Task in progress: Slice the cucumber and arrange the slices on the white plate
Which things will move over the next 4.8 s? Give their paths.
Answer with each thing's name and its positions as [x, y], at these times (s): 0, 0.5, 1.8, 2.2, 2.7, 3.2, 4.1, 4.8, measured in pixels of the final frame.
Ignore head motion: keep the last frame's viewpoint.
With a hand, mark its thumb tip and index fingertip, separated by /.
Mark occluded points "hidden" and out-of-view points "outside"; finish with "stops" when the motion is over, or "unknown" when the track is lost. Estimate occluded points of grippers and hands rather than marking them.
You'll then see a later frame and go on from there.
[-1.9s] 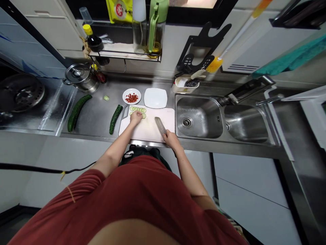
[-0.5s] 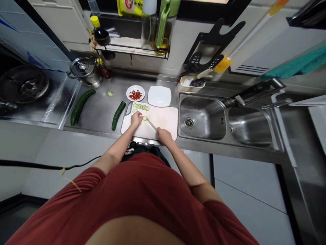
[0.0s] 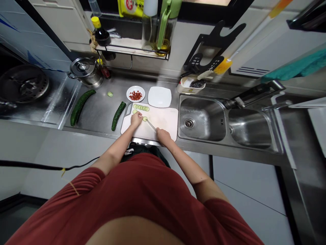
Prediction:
kitchen knife: [153, 127] [152, 125] [153, 126] [151, 125] [153, 127] [151, 125] [153, 127] [161, 125]
right hand: [160, 133]/[157, 132] [158, 130]/[156, 129] [159, 132]/[157, 131] [157, 130]/[155, 130] [160, 133]/[158, 132] [158, 130]/[155, 130] [160, 133]/[158, 132] [165, 133]/[165, 132]

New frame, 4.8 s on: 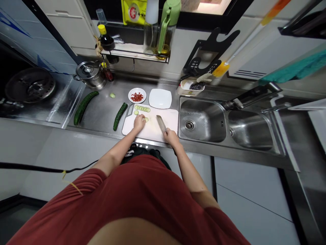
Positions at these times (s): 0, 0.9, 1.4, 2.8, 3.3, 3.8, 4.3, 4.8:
kitchen knife: [162, 126] [164, 126] [164, 126] [163, 126] [160, 126] [154, 128] stops
cucumber slice: [146, 119] [136, 114] hidden hidden [136, 113] stops
cucumber slice: [148, 110] [148, 110] [148, 110] [148, 117] [146, 119] stops
left hand: [144, 120]/[145, 118] [134, 114]/[135, 112] [137, 113]/[138, 110] [146, 117]/[146, 116] [143, 120]/[143, 117] stops
right hand: [165, 133]/[166, 133] [166, 133]/[167, 133] [166, 133]/[167, 133] [165, 133]/[166, 132] [164, 133]/[164, 132] [159, 135]/[159, 133] stops

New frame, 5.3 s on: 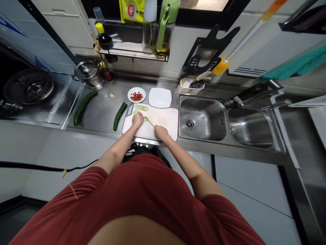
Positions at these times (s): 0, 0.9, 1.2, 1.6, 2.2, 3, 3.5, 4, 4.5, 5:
kitchen knife: [152, 125] [151, 124] [151, 125] [154, 127] [152, 125] [153, 126] [152, 124] [151, 123] [155, 126] [163, 126]
right hand: [158, 130]/[156, 130] [158, 130]/[156, 129] [158, 130]/[156, 129] [160, 134]/[159, 133] [158, 130]/[156, 130] [159, 132]/[158, 132] [158, 129]/[156, 129] [158, 127]/[157, 128] [162, 132]/[160, 132] [166, 132]/[166, 132]

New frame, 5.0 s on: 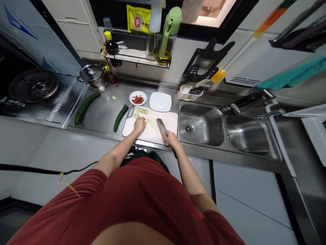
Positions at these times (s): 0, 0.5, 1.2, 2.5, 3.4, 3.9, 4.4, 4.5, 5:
kitchen knife: [162, 129] [165, 128] [164, 129] [163, 128] [154, 130] stops
cucumber slice: [147, 120] [142, 120] hidden hidden [136, 115] [136, 115] hidden hidden hidden
cucumber slice: [146, 112] [146, 112] [146, 112] hidden [147, 122] stops
left hand: [145, 122]/[145, 120] [141, 120]/[140, 120] [139, 116]/[140, 113] unknown
right hand: [165, 135]/[165, 135] [167, 134]/[167, 135] [167, 136]/[167, 135] [167, 135]/[166, 134] [158, 137]/[158, 134] [158, 137]/[157, 134] [158, 138]/[156, 134] [158, 138]/[156, 134] [158, 135]/[155, 133]

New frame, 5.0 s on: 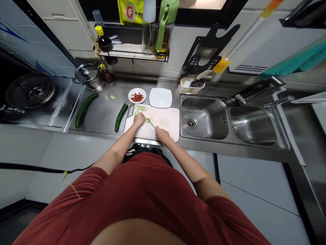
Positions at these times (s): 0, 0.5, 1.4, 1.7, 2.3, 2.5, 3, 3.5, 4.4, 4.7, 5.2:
kitchen knife: [153, 126] [153, 126] [153, 126] [153, 126] [154, 128] [153, 126] [153, 126] [153, 125] [155, 129] [157, 130] [168, 126]
right hand: [160, 133]/[157, 131] [159, 132]/[157, 130] [159, 133]/[157, 130] [160, 133]/[157, 130] [160, 135]/[158, 132] [159, 134]/[157, 131] [159, 133]/[157, 130] [159, 132]/[156, 130] [161, 137]/[160, 134] [163, 139]/[161, 135] [170, 133]/[171, 131]

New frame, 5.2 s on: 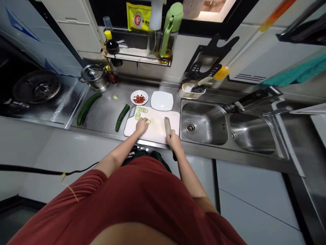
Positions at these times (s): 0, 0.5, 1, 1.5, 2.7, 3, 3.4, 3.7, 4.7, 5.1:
kitchen knife: [168, 128] [166, 126] [166, 126] [166, 126] [166, 126] [166, 126] [166, 126] [164, 126] [157, 130] [156, 130]
cucumber slice: [149, 122] [146, 123] [138, 119] [137, 119] hidden hidden [136, 118] stops
cucumber slice: [146, 110] [146, 110] [146, 110] [146, 110] [146, 110] [149, 113] [151, 122] stops
left hand: [147, 123]/[148, 120] [144, 123]/[144, 122] [135, 119]/[136, 117] [134, 120]/[135, 118] [143, 111]/[145, 110] [146, 114]/[147, 111] [148, 121]/[150, 119] stops
right hand: [169, 136]/[170, 133] [168, 134]/[169, 131] [168, 134]/[169, 132] [168, 134]/[169, 132] [168, 134]/[169, 131] [168, 134]/[169, 131] [168, 134]/[168, 131] [167, 134]/[167, 131] [162, 139]/[161, 135] [162, 140]/[160, 135]

